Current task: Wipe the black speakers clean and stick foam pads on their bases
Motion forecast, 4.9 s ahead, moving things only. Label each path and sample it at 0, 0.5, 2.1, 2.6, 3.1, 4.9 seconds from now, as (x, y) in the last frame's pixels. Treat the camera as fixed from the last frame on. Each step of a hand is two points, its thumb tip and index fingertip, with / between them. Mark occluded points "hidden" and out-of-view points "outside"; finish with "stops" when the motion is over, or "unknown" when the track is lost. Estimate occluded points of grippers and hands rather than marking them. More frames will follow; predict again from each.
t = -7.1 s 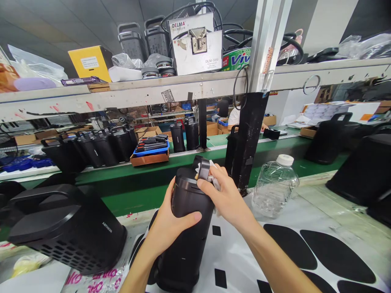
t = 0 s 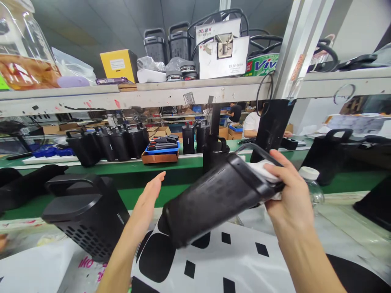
black Merkury speaker with handle: (217, 198) (220, 176) (215, 183) (221, 195) (190, 183) (232, 226)
left hand: (159, 177)/(166, 172) (156, 176)/(175, 177) (122, 184)/(142, 168) (141, 180)/(155, 181) (131, 190)/(132, 171) (135, 188)/(141, 176)

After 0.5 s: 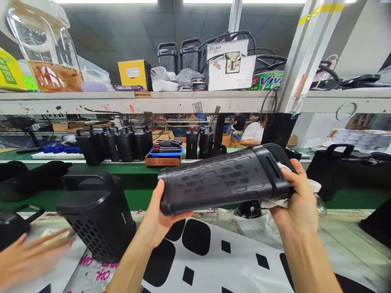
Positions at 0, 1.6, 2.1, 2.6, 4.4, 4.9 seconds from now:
black Merkury speaker with handle: (223, 181) (218, 188) (224, 200) (194, 186) (233, 231) (221, 193)
left hand: (162, 178)/(179, 180) (133, 182)/(149, 169) (150, 180)/(161, 182) (141, 188)/(140, 171) (143, 187)/(147, 177) (145, 197)/(159, 179)

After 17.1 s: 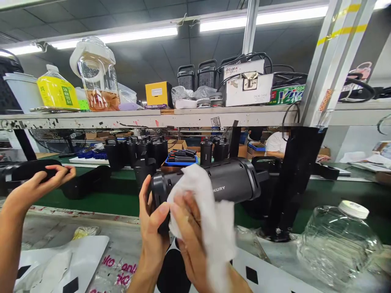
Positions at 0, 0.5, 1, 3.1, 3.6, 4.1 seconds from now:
black Merkury speaker with handle: (208, 189) (212, 194) (202, 199) (208, 240) stops
white wiping cloth: (208, 213) (258, 204) (300, 238) hidden hidden hidden
clear plastic bottle with white cap: (337, 247) (337, 247) (337, 247) hidden hidden (298, 238)
left hand: (165, 197)/(151, 177) (162, 201)/(152, 178) (150, 191)/(154, 184) (171, 217)/(181, 229) stops
right hand: (201, 211)/(196, 193) (219, 202)/(215, 172) (306, 202)/(293, 197) unknown

